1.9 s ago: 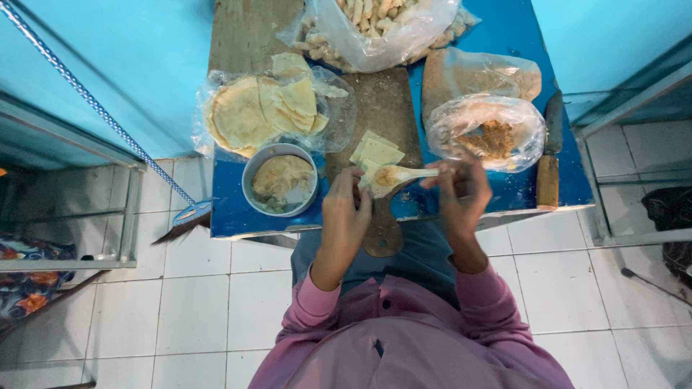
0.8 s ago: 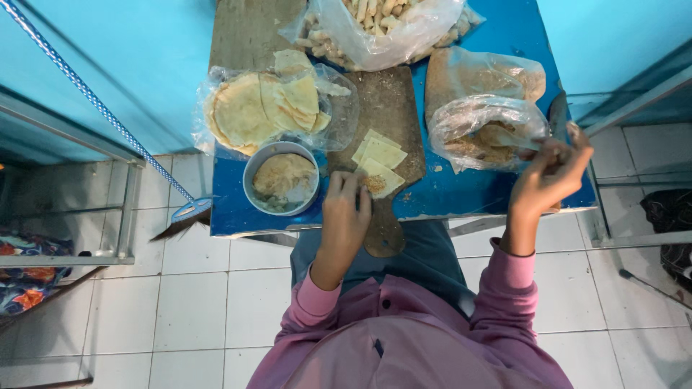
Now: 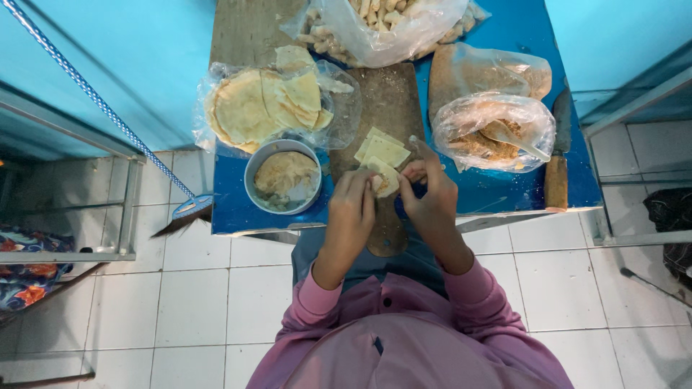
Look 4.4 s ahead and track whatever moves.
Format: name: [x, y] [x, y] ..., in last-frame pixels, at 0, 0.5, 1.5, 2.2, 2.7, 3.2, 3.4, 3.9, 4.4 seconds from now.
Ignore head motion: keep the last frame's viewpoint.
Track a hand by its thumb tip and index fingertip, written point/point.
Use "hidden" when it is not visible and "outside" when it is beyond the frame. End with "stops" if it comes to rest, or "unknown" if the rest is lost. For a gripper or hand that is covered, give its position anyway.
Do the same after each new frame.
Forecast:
small pastry wrapper piece: [384, 178] [380, 177] [377, 175] [375, 172] [375, 168] [371, 163] [369, 162] [365, 158] [382, 164]
left hand: [369, 184]/[374, 174] [372, 187]/[373, 173] [370, 180]/[370, 171] [372, 182]/[373, 174] [367, 176]/[370, 167] [366, 176]/[366, 165] [366, 168]/[367, 162] [359, 160]/[352, 141] [387, 175]/[367, 142]
right hand: [400, 177]/[414, 144] [383, 192]/[391, 159] [388, 176]/[381, 141] [384, 177]/[372, 142] [383, 170]/[371, 134] [375, 172]/[365, 138] [377, 166]/[369, 138] [376, 166]/[362, 136] [399, 169]/[395, 126]

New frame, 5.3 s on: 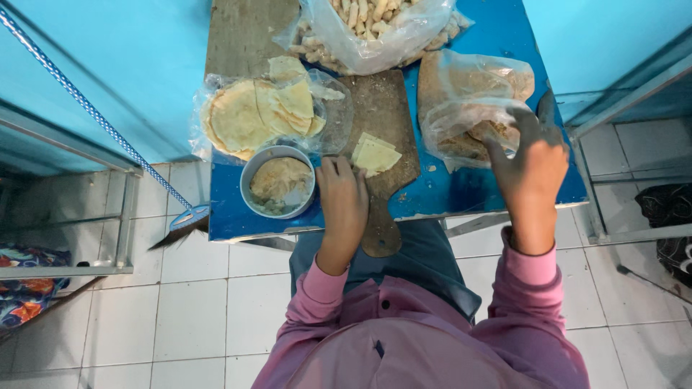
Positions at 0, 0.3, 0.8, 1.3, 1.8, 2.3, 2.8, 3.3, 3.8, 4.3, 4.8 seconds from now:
white plastic spoon: [493, 136] [491, 141] [502, 132] [496, 138] [402, 176] [395, 176] [511, 156] [497, 147] stops
small pastry wrapper piece: [378, 158] [378, 158] [385, 167] [381, 178] [376, 180] [376, 180] [378, 178] [380, 177] [376, 177] [367, 181] [368, 184]
left hand: [362, 172]/[349, 164] [362, 168]/[353, 164] [364, 173]/[360, 165] [361, 188]/[356, 173] [358, 190]/[350, 169] [360, 187]/[355, 167] [371, 187]/[365, 174] [366, 188]/[367, 181] [368, 191]/[371, 181] [369, 190]/[370, 181] [373, 202]/[372, 184]
right hand: [486, 140]/[509, 111] [494, 147]/[511, 124] [507, 135]/[527, 121] [517, 139]/[537, 122] [435, 173]/[450, 158] [420, 181]/[437, 175] [528, 157]/[564, 145] [395, 190]/[409, 163] [388, 187]/[405, 152] [380, 192]/[379, 163] [382, 189]/[382, 156]

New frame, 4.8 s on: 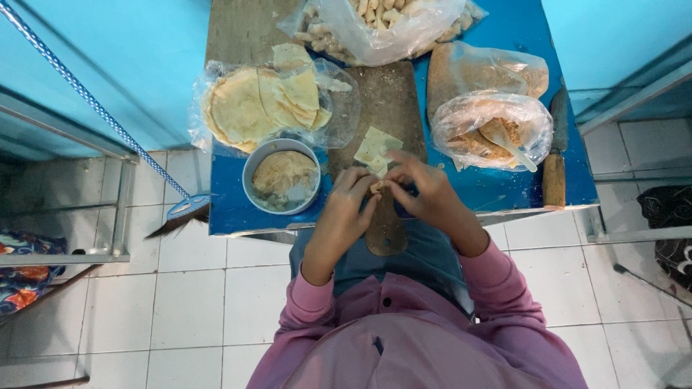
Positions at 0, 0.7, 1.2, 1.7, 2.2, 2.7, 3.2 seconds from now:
small pastry wrapper piece: [378, 184] [379, 175] [378, 174] [379, 169] [374, 164] [372, 157] [383, 157]
left hand: [377, 198]/[377, 179] [372, 176]/[376, 169] [374, 180]/[377, 170] [372, 173]/[374, 165] [367, 164]/[370, 155] [365, 153]/[364, 145] [389, 165]/[373, 131]
right hand: [386, 185]/[387, 150] [388, 175]/[384, 148] [386, 174]/[382, 149] [387, 169]/[383, 136] [384, 168]/[377, 137] [387, 163]/[373, 129] [399, 164]/[404, 120]

